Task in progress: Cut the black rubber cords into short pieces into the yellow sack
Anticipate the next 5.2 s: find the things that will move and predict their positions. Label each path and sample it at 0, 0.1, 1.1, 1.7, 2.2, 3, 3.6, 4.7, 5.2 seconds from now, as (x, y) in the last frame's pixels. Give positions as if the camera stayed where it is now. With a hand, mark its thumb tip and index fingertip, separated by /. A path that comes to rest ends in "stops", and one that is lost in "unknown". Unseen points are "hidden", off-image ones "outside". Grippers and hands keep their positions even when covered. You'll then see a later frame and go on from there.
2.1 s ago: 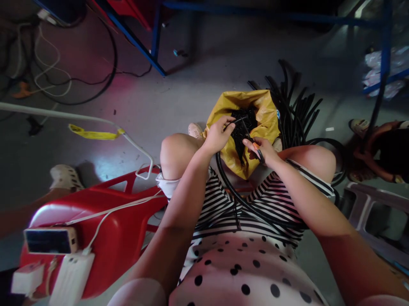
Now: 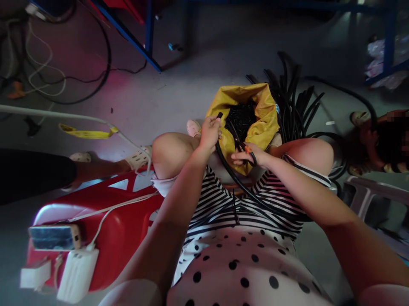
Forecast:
orange and black scissors: (246, 151) (244, 153) (249, 146) (252, 144) (252, 142) (249, 144) (246, 149) hidden (252, 143)
long black rubber cord: (235, 179) (233, 175) (239, 168) (237, 173) (237, 173) (232, 179) (232, 180) (242, 183) (232, 176)
left hand: (221, 114)/(220, 116) (219, 111)/(219, 113) (229, 108)/(228, 112) (236, 115)/(233, 118) (235, 120)/(234, 120) (233, 132)/(235, 130) (231, 132)/(232, 134) (253, 133)/(246, 139) (231, 114)/(231, 116)
right hand: (226, 158)/(237, 153) (226, 164)/(236, 154) (233, 144)/(245, 147) (235, 139)/(250, 145) (236, 137)/(248, 146) (234, 137)/(246, 151) (230, 142)/(244, 151) unknown

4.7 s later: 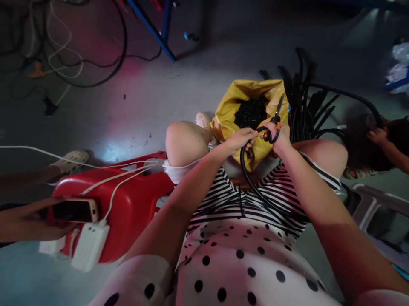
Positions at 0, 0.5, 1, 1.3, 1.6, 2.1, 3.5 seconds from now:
orange and black scissors: hidden (262, 140) (261, 141) (262, 141) (261, 141) (263, 140) (255, 149)
long black rubber cord: (248, 178) (239, 171) (239, 172) (239, 172) (239, 172) (240, 174) (239, 179)
left hand: (264, 131)/(256, 136) (245, 109)/(243, 111) unknown

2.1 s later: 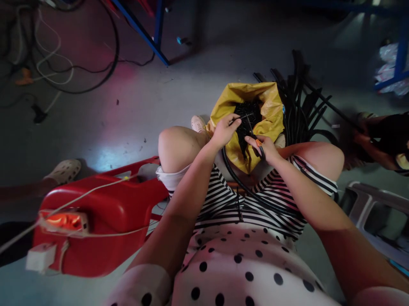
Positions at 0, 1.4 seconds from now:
orange and black scissors: (258, 142) (250, 151)
left hand: (242, 119)/(241, 121) (237, 135)/(236, 136)
right hand: (242, 137)/(256, 146) (236, 144)/(250, 152)

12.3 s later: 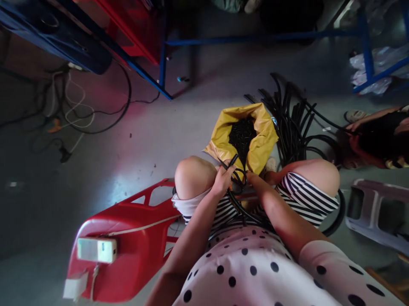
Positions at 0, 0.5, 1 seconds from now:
long black rubber cord: hidden (248, 202) (254, 193)

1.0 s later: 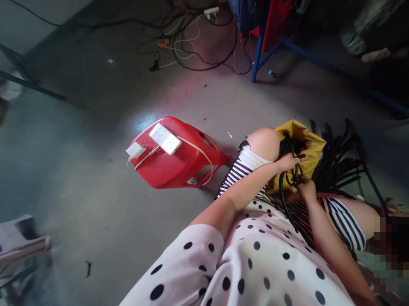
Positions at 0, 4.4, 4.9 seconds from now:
orange and black scissors: (298, 178) (307, 185) (317, 192)
long black rubber cord: (282, 194) (266, 192) (268, 195)
left hand: (300, 162)/(298, 164) (289, 172)/(289, 179) (294, 177)/(292, 182)
right hand: (292, 176)/(292, 178) (299, 182)/(304, 181) (309, 185)/(311, 184)

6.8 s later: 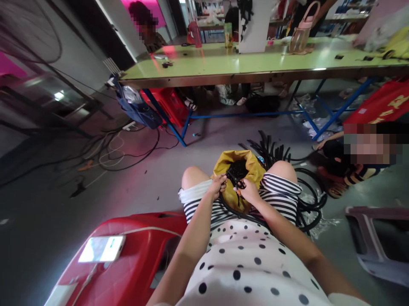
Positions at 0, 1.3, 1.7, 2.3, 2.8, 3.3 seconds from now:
orange and black scissors: (240, 187) hidden (254, 178) (253, 181) (245, 186) (245, 188)
long black rubber cord: (229, 207) (212, 181) (201, 185) (200, 189) (199, 192) (199, 198)
left hand: (230, 175)/(227, 179) (244, 162)/(243, 163) (234, 177)/(231, 178) unknown

